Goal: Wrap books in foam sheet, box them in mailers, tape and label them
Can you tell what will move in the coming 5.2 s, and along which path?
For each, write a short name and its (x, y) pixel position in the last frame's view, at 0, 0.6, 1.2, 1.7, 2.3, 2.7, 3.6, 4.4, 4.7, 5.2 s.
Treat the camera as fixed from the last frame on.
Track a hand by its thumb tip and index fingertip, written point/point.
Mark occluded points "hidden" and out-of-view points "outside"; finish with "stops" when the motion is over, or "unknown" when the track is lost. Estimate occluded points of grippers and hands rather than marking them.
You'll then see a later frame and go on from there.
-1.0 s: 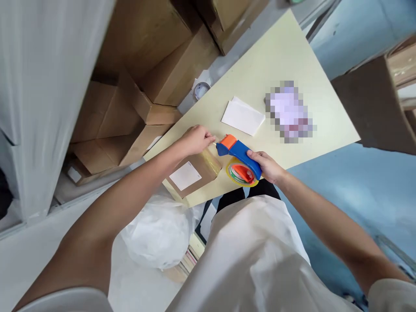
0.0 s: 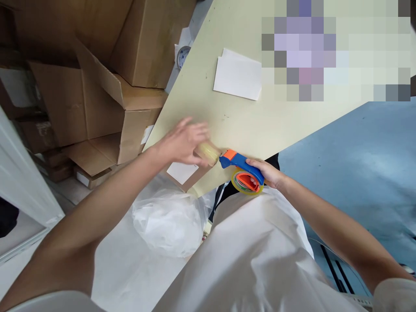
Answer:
small cardboard mailer box: (190, 166) (186, 160) (181, 162) (181, 162) (170, 162) (173, 161) (177, 156) (180, 151) (170, 152) (173, 153)
orange and blue tape dispenser: (243, 172) (212, 143) (201, 131) (240, 179) (205, 132) (231, 144) (200, 123) (237, 150) (208, 117) (231, 133)
left hand: (208, 158)/(211, 138) (180, 143)/(176, 133) (191, 150)/(172, 125) (190, 149)/(167, 125) (186, 155)/(160, 136) (186, 152)/(164, 135) (191, 154)/(155, 129) (185, 155)/(151, 145) (192, 164)/(155, 141) (195, 159)/(160, 130)
right hand: (246, 160)/(240, 163) (214, 125)/(209, 137) (207, 140)/(198, 118) (244, 180)/(237, 166) (213, 139)/(198, 123) (240, 152)/(220, 133) (206, 136)/(192, 113) (242, 162)/(235, 134) (215, 127)/(200, 110) (240, 144)/(222, 120)

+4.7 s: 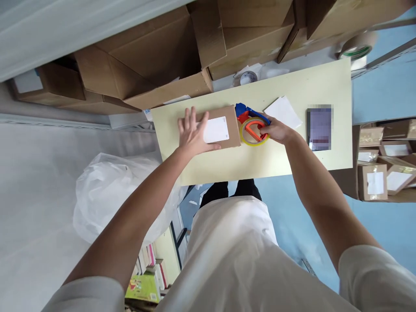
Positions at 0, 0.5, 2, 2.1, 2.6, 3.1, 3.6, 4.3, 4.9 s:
small cardboard mailer box: (211, 128) (211, 132) (216, 150) (216, 149) (216, 149) (216, 150) (217, 149) (226, 141) (226, 136)
orange and blue tape dispenser: (252, 125) (258, 144) (328, 76) hidden hidden hidden hidden hidden hidden
left hand: (219, 149)/(203, 111) (223, 147)/(214, 107) (207, 155)/(193, 140) (206, 155)/(193, 140) (203, 159)/(190, 146) (202, 151)/(189, 137) unknown
right hand: (258, 134)/(251, 117) (264, 155)/(257, 133) (336, 142)/(373, 77) unknown

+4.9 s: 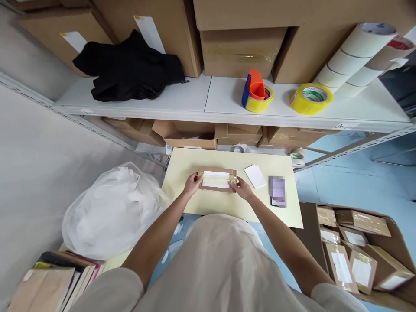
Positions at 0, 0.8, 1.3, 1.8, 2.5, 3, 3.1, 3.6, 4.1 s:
white adhesive label: (255, 176) (255, 176) (254, 172) (251, 162) (238, 164) (239, 165) (239, 165) (240, 169) (225, 182)
left hand: (203, 177)/(202, 175) (230, 180)/(229, 172) (251, 178)/(254, 175) (254, 160)/(251, 159) (253, 165)/(252, 170) (249, 160)/(248, 164) (248, 158)/(247, 162) (245, 155)/(243, 159) (217, 190)/(215, 189)
right hand: (230, 183)/(234, 177) (258, 191)/(253, 186) (259, 182)/(259, 184) (262, 167)/(265, 160) (255, 169)/(251, 171) (252, 173)/(252, 166) (252, 176)/(253, 166) (258, 166)/(254, 161) (233, 185)/(244, 171)

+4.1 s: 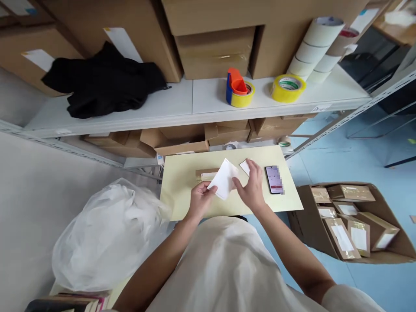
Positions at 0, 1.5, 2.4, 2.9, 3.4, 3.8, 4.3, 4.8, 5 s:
white adhesive label: (224, 179) (196, 193) (204, 180) (226, 182) (241, 185) (224, 182) (216, 192) (219, 201) (218, 188)
label backing paper: hidden hidden hidden (196, 176) (173, 133) hidden hidden hidden hidden
left hand: (218, 186)/(216, 187) (192, 213)/(196, 215) (204, 201)/(205, 205) (181, 169)/(180, 171) (174, 132)/(177, 134) (215, 192)/(209, 181) (195, 196)/(196, 196) (199, 200)/(201, 201) (202, 188)/(203, 190)
right hand: (232, 179)/(240, 163) (194, 218)/(194, 215) (207, 202)/(207, 203) (237, 179)/(237, 184) (246, 182)/(246, 186) (226, 183)/(227, 189) (222, 201)/(224, 193) (229, 198)/(232, 201) (227, 185)/(230, 189)

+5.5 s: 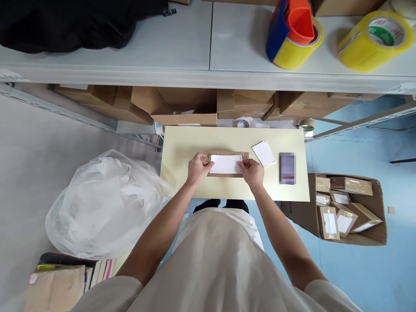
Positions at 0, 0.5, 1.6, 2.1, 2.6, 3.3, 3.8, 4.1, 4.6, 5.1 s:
small cardboard mailer box: (226, 164) (226, 164) (227, 159) (226, 157) (231, 179) (368, 213) (351, 199) stops
white adhesive label: (226, 164) (225, 167) (229, 154) (226, 154) (224, 175) (365, 211) (351, 196) stops
left hand: (213, 163)/(208, 158) (212, 164)/(205, 156) (203, 161)/(192, 151) (216, 167)/(207, 157) (242, 180)/(234, 169) outside (277, 195)/(275, 187) (190, 214)/(189, 206) (153, 257)/(150, 248) outside
right hand: (239, 162)/(241, 164) (237, 164)/(240, 165) (245, 173)/(256, 163) (240, 169)/(247, 159) (276, 196)/(278, 187) outside (310, 204)/(307, 192) (216, 203)/(209, 201) (168, 234)/(168, 237) (108, 289)/(101, 290)

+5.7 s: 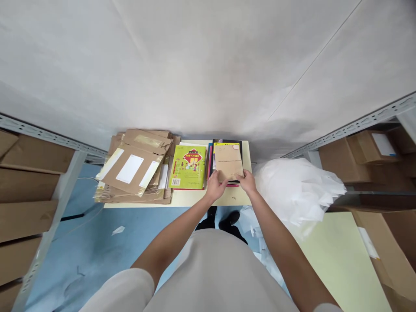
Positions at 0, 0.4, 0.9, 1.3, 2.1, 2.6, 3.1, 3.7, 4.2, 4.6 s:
tan paperback book: (228, 161) (233, 174) (235, 192) (266, 216) outside outside outside outside outside outside
left hand: (227, 180)/(222, 171) (224, 182)/(219, 172) (239, 175)/(227, 164) (267, 193)/(258, 180) outside outside outside outside outside outside
right hand: (237, 175)/(239, 170) (242, 184)/(243, 184) (238, 213)/(236, 208) (288, 232)/(298, 214) outside outside outside outside outside outside

